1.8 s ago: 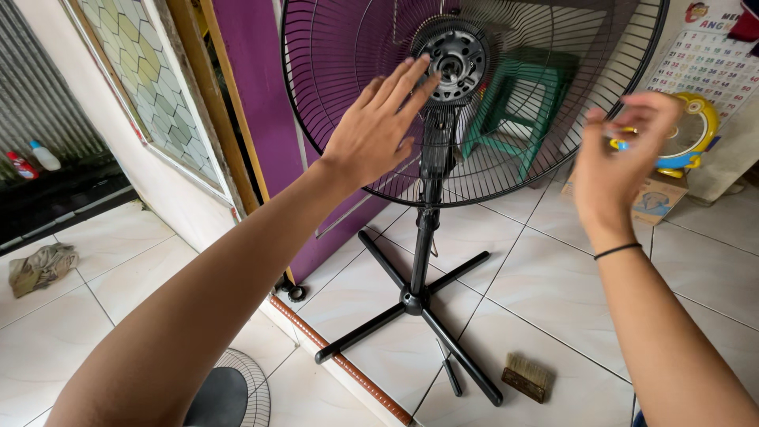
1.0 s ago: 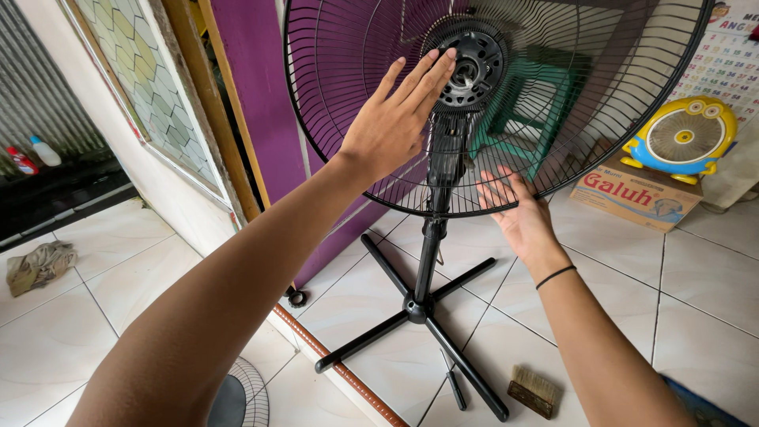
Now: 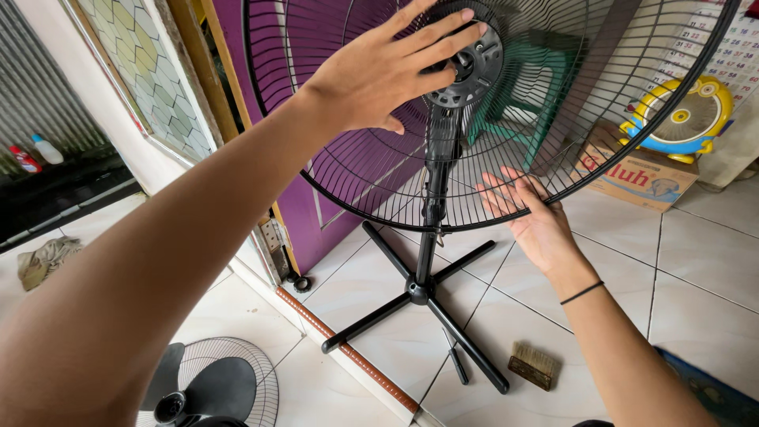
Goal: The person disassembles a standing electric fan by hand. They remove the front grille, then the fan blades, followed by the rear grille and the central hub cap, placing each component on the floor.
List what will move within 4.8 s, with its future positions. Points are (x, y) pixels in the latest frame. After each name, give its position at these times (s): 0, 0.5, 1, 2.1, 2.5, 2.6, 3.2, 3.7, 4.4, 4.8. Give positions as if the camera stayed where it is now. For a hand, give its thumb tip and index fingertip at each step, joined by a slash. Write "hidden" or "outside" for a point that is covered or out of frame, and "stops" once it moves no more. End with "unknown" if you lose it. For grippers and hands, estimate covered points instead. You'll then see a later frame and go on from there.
black wire rear fan grille: (460, 59) (451, 74) (458, 68) (435, 90) (415, 90) (401, 85) (148, 184) outside outside outside
left hand: (397, 130)/(447, 63) (386, 140)/(445, 78) (386, 155)/(452, 86) (359, 164)/(430, 92) (334, 169)/(404, 97) (324, 173)/(393, 96) (160, 244)/(195, 152) outside/(4, 413) outside outside
right hand: (524, 180)/(509, 169) (509, 169)/(534, 126) (484, 165)/(470, 94) (470, 181)/(457, 108) (450, 185)/(430, 107) (440, 184)/(417, 106) (277, 196)/(225, 150) (111, 419)/(31, 402) outside outside

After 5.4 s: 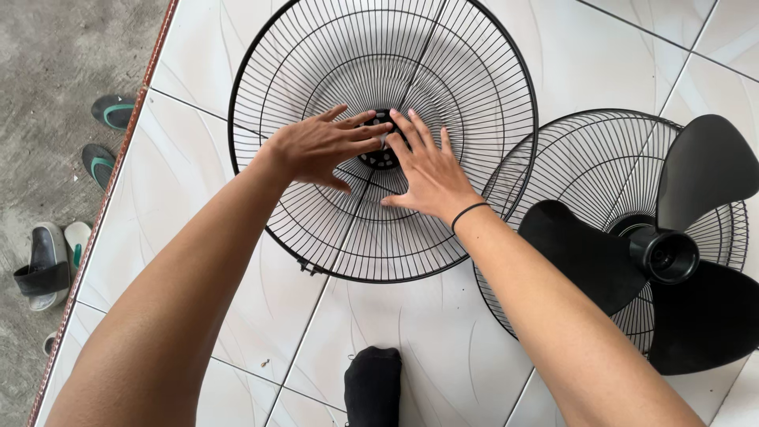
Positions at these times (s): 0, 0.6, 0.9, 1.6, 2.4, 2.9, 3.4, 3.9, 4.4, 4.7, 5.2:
black wire rear fan grille: (382, 140) (419, 131) (423, 151) stops
left hand: (352, 200)/(387, 137) (399, 173)/(410, 112) (405, 170)/(414, 123) outside unknown
right hand: (381, 208)/(390, 135) (404, 183)/(425, 129) (467, 161)/(490, 119) outside outside outside outside outside outside outside outside

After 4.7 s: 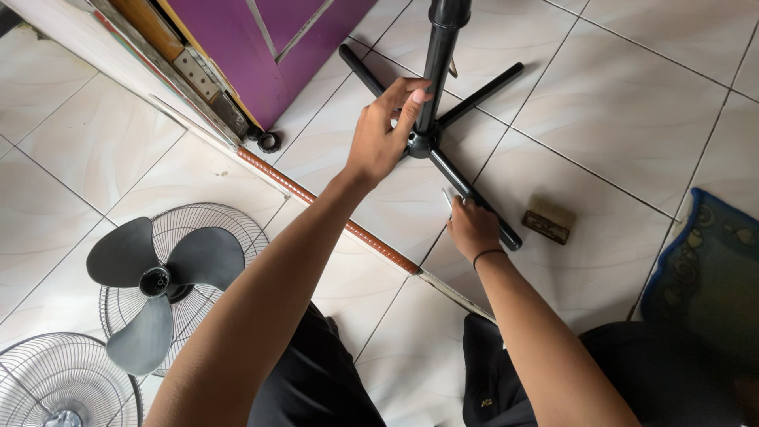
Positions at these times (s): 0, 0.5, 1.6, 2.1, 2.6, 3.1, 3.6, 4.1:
black-handled screwdriver: (453, 209) (461, 136) (488, 91) (500, 98) (501, 99) (494, 105) (492, 106) outside
left hand: (421, 92)/(426, 86) (428, 121)/(433, 83) outside outside outside outside outside outside
right hand: (450, 222)/(458, 210) (452, 144)/(469, 127) (477, 96)/(480, 85) (489, 103)/(490, 91) (492, 104)/(492, 93) (488, 106)/(488, 97) (482, 109)/(477, 100) outside

